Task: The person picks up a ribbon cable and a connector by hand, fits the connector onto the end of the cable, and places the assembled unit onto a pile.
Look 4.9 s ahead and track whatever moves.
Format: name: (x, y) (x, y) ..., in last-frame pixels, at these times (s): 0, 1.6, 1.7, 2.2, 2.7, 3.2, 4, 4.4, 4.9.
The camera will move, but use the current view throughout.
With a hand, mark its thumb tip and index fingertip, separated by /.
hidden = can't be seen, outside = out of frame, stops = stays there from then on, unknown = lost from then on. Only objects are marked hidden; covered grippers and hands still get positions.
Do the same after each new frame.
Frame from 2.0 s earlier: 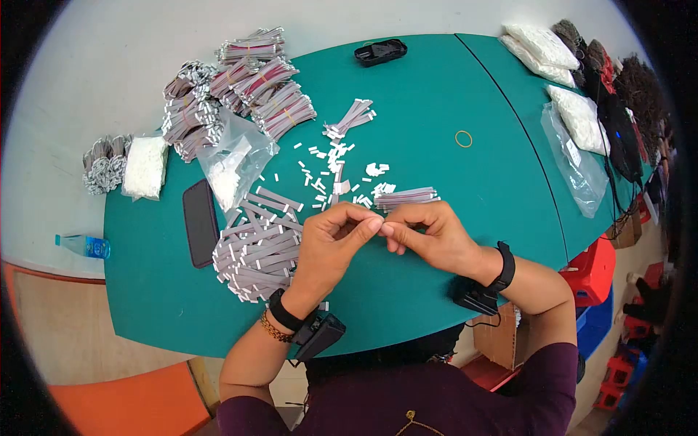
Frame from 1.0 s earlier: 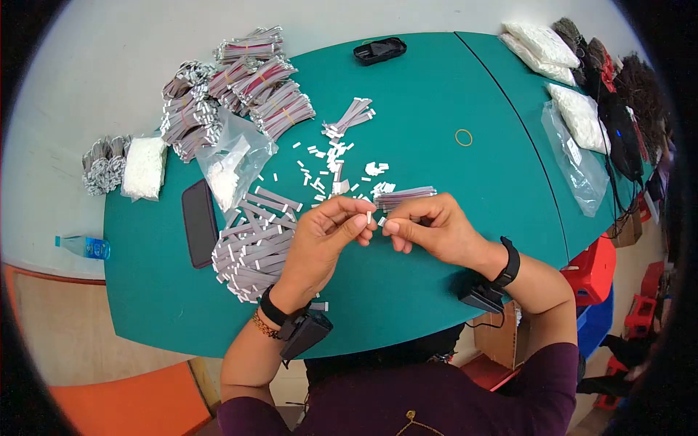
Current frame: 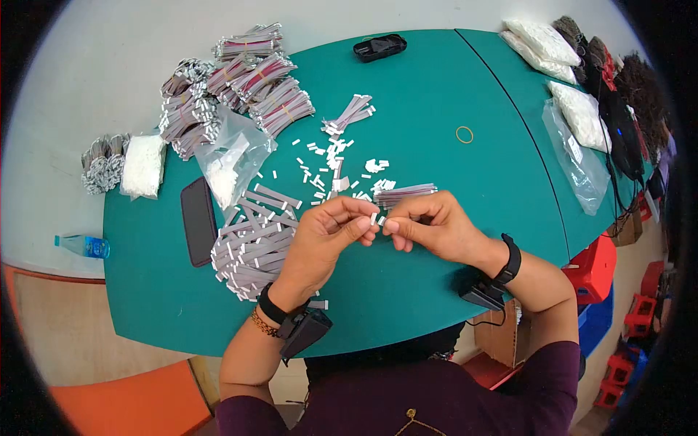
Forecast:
grey ribbon cable: (383, 221) hidden (384, 225) (384, 227) (386, 227) (385, 226) (382, 235) (383, 224) (384, 210)
small white connector: (373, 219) (378, 225) (378, 224) (379, 226) (383, 226) (382, 225) (379, 234) (393, 219) (410, 200)
left hand: (368, 220)/(376, 211) (372, 227)/(380, 216) (372, 227)/(381, 217) (373, 228)/(381, 217) (378, 227)/(383, 218) (379, 228)/(383, 217) (380, 227)/(372, 241) stops

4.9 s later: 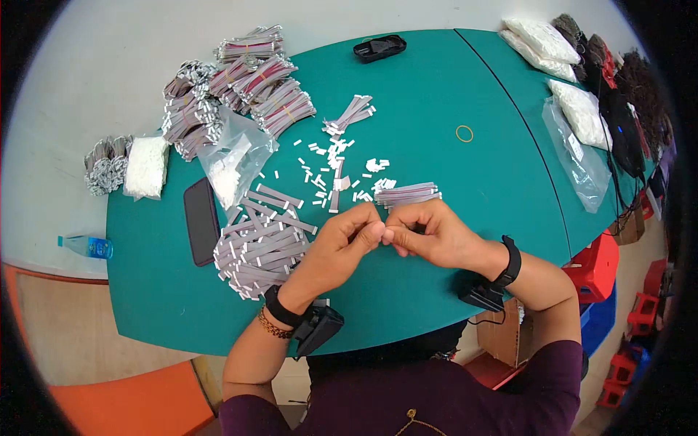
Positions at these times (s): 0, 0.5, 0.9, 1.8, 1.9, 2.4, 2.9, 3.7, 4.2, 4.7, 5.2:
grey ribbon cable: (384, 208) (385, 195) (405, 196) (385, 215) (384, 216) (381, 212) (380, 211) (383, 213) hidden hidden hidden
small white connector: (409, 198) (426, 178) hidden hidden hidden hidden hidden hidden hidden hidden hidden
left hand: (383, 226)/(376, 241) (355, 199)/(359, 213) (395, 234)/(392, 238) (379, 219)/(380, 213) stops
right hand: (387, 234)/(397, 248) (406, 188)/(400, 190) (413, 181)/(408, 187) (388, 225)/(384, 240) (388, 224)/(384, 239) (391, 219)/(386, 238) (392, 215)/(388, 234) (391, 216)/(392, 236) (391, 222)/(392, 234) (390, 220)/(394, 237) (387, 224)/(385, 238)

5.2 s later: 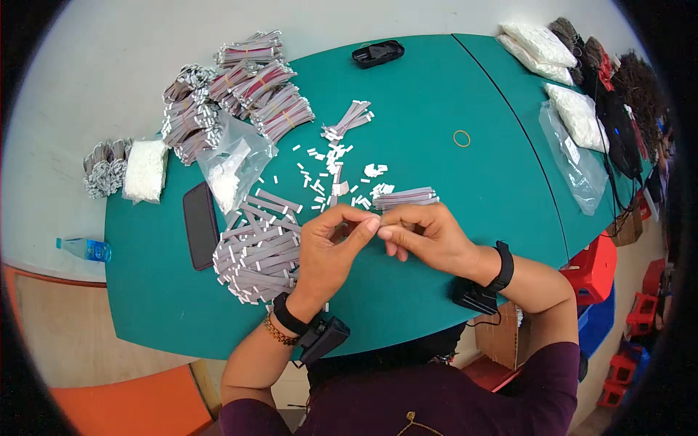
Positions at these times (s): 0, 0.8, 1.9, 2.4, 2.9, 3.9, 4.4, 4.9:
grey ribbon cable: hidden hidden (387, 205) (381, 229) (381, 230) stops
small white connector: hidden hidden (367, 203) (369, 225) (369, 225) (373, 232) stops
left hand: (374, 222)/(376, 218) (375, 222)/(377, 219) (363, 216)/(361, 205) (361, 225)/(366, 217) (360, 225)/(367, 217) (367, 227)/(376, 224) stops
right hand: (386, 229)/(384, 243) (385, 229)/(386, 243) (395, 208)/(392, 220) (389, 232)/(387, 244) (389, 232)/(387, 245) (387, 238)/(391, 251) stops

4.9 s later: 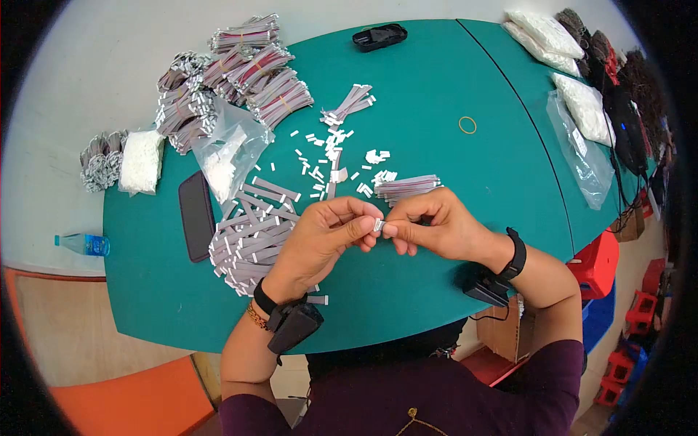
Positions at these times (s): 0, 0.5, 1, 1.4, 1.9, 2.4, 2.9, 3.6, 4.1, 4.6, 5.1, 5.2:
grey ribbon cable: (383, 227) (383, 227) (385, 228) (386, 228) (387, 227) (387, 227) (385, 222) (384, 224) (383, 225) (377, 225) (366, 231) (329, 242)
small white connector: hidden hidden hidden hidden hidden hidden hidden hidden hidden hidden (401, 237) (361, 244)
left hand: (372, 220)/(379, 217) (372, 220)/(381, 219) (375, 222)/(381, 219) (377, 223)/(384, 220) (380, 224)/(384, 220) (378, 222)/(381, 219) (377, 218)/(381, 213) (382, 220)/(373, 233) (377, 208)/(374, 230) (373, 213)/(359, 227) (328, 220)/(320, 241) (290, 233)/(284, 252)
right hand: (390, 228)/(390, 242) (390, 229)/(392, 242) (389, 230)/(397, 245) (391, 228)/(400, 246) (390, 228)/(401, 245) (391, 230)/(401, 246) (389, 225)/(398, 241) (386, 230)/(399, 246) (387, 228)/(396, 244) (388, 233)/(397, 252) (406, 197)/(405, 208) (410, 194)/(413, 195)

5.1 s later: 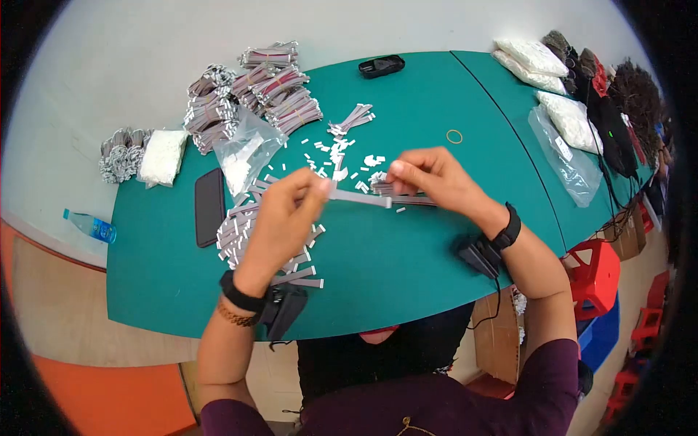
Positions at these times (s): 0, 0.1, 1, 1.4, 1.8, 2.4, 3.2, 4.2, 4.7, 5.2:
grey ribbon cable: (359, 197) (328, 210) hidden hidden hidden hidden hidden hidden hidden hidden
small white connector: (388, 203) (355, 213) hidden hidden hidden hidden hidden hidden hidden hidden
grey ribbon cable: hidden hidden hidden hidden hidden (394, 184) (367, 201) (377, 221) (378, 222) (381, 228)
left hand: (328, 184)/(320, 205) (296, 197)/(289, 217) (357, 193)/(356, 189) (359, 185)/(358, 177) (363, 194)/(358, 189) (364, 206)/(368, 205) (359, 199)/(358, 197) (364, 203)/(369, 201) stops
right hand: (393, 173)/(394, 188) (398, 177)/(402, 182) (415, 200)/(416, 196) (416, 196)/(415, 196) (411, 202)/(410, 196) (409, 186)/(413, 182) (376, 211)/(383, 205) (374, 209)/(378, 217) (375, 210)/(378, 217) (374, 215)/(379, 221)

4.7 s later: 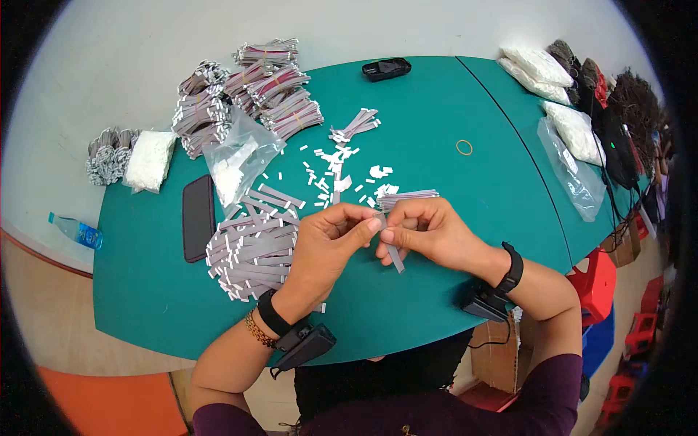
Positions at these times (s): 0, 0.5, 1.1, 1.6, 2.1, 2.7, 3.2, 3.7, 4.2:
grey ribbon cable: (392, 246) (395, 253) (410, 255) (398, 236) (386, 217) (386, 222) (383, 230) stops
small white connector: hidden hidden hidden hidden (368, 217) (372, 221) (373, 227) (377, 231) (379, 231)

